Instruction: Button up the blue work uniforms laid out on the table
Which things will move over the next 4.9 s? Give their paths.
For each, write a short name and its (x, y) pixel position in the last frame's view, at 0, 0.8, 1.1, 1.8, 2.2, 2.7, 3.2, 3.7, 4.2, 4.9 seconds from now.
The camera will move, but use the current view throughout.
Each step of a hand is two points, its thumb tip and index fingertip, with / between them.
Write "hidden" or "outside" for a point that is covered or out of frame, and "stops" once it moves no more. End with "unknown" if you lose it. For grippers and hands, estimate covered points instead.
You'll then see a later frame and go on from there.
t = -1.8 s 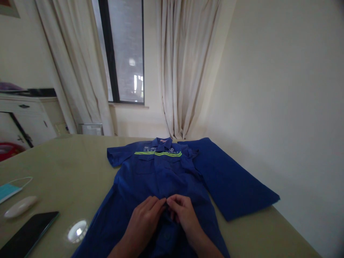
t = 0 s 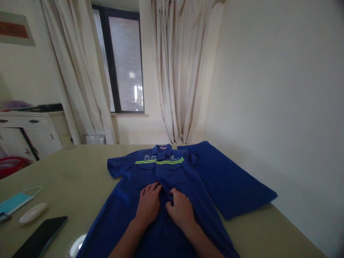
blue work shirt with reflective stripe: (161, 203) (161, 201) (162, 201) (162, 201) (162, 201) (163, 201) (163, 203) (162, 200) (162, 201) (162, 211)
left hand: (156, 195)/(164, 186) (161, 193)/(165, 195) (160, 195)/(166, 196) (162, 190)/(164, 191) (164, 190)/(163, 195) (164, 192)/(164, 191) (162, 193)/(162, 198) (162, 191)/(163, 192) (162, 193)/(166, 193) (154, 208)/(158, 195)
right hand: (171, 202)/(168, 194) (169, 193)/(166, 193) (168, 195)/(164, 195) (168, 193)/(164, 195) (168, 193)/(165, 194) (169, 192)/(166, 193) (169, 195)/(165, 193) (168, 192)/(165, 193) (168, 190)/(166, 191) (171, 210)/(161, 204)

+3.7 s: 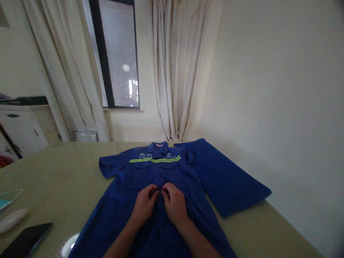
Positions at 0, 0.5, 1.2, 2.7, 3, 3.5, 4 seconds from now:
blue work shirt with reflective stripe: (159, 201) (159, 202) (158, 213) stops
left hand: (159, 191)/(159, 193) (159, 193)/(163, 193) (151, 210)/(155, 195) (153, 183)/(154, 183) (157, 189)/(163, 189) (158, 189)/(162, 190) (155, 188)/(158, 190)
right hand: (165, 192)/(162, 194) (165, 190)/(162, 192) (168, 211)/(158, 205) (168, 181)/(167, 182) (164, 188)/(160, 187) (163, 189)/(158, 188) (163, 185)/(156, 186)

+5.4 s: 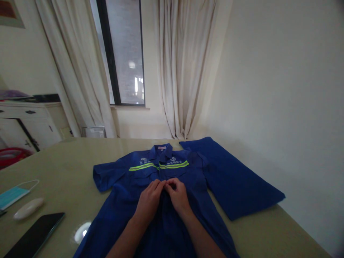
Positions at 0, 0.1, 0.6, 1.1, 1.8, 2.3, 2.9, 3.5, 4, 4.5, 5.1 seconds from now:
blue work shirt with reflective stripe: (163, 207) (163, 208) (158, 217) (158, 227) (161, 222) stops
left hand: (159, 189)/(166, 182) (159, 186)/(165, 183) (152, 203)/(156, 189) (144, 228)/(158, 204) (159, 187)/(161, 188) (160, 186)/(164, 187) (160, 184)/(163, 183) (161, 187)/(166, 183) (158, 187)/(162, 182) (154, 184)/(159, 183) (158, 185)/(160, 176)
right hand: (166, 183)/(165, 186) (167, 182)/(165, 182) (161, 213)/(163, 192) (165, 187)/(164, 185) (170, 180)/(171, 181) (166, 186)/(163, 183) (164, 185)/(161, 185) (165, 182)/(165, 184) (165, 184)/(162, 185) (165, 188)/(160, 185) (167, 188)/(162, 181)

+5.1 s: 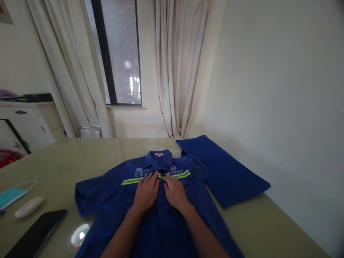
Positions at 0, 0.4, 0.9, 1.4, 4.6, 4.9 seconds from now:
blue work shirt with reflective stripe: (161, 216) (158, 213) (158, 209) (160, 205) hidden (159, 196)
left hand: (157, 181)/(158, 173) (157, 176)/(158, 167) (154, 173)/(155, 165) (160, 173)/(157, 165) unknown
right hand: (165, 184)/(161, 178) (185, 208)/(183, 192) (197, 162)/(196, 167) (207, 156)/(208, 156) unknown

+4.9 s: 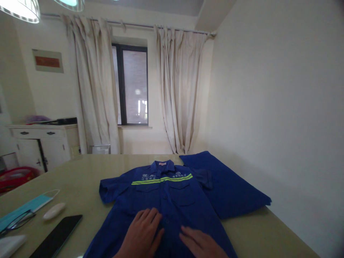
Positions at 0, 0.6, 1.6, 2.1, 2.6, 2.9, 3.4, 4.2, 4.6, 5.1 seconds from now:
blue work shirt with reflective stripe: (164, 214) (164, 214) (164, 214) (164, 210) (163, 207) (162, 205) (162, 204) (164, 205) stops
left hand: (161, 229)/(162, 218) (152, 205)/(148, 192) (132, 193)/(127, 186) unknown

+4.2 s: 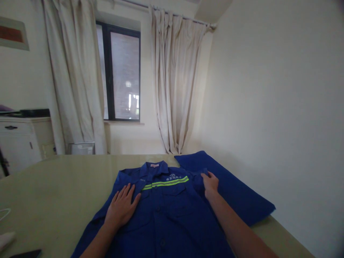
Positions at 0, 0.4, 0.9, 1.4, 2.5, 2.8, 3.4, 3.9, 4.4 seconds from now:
blue work shirt with reflective stripe: (159, 218) (160, 219) (160, 218) (160, 218) (160, 219) (158, 219) (160, 225) (156, 229) (156, 229)

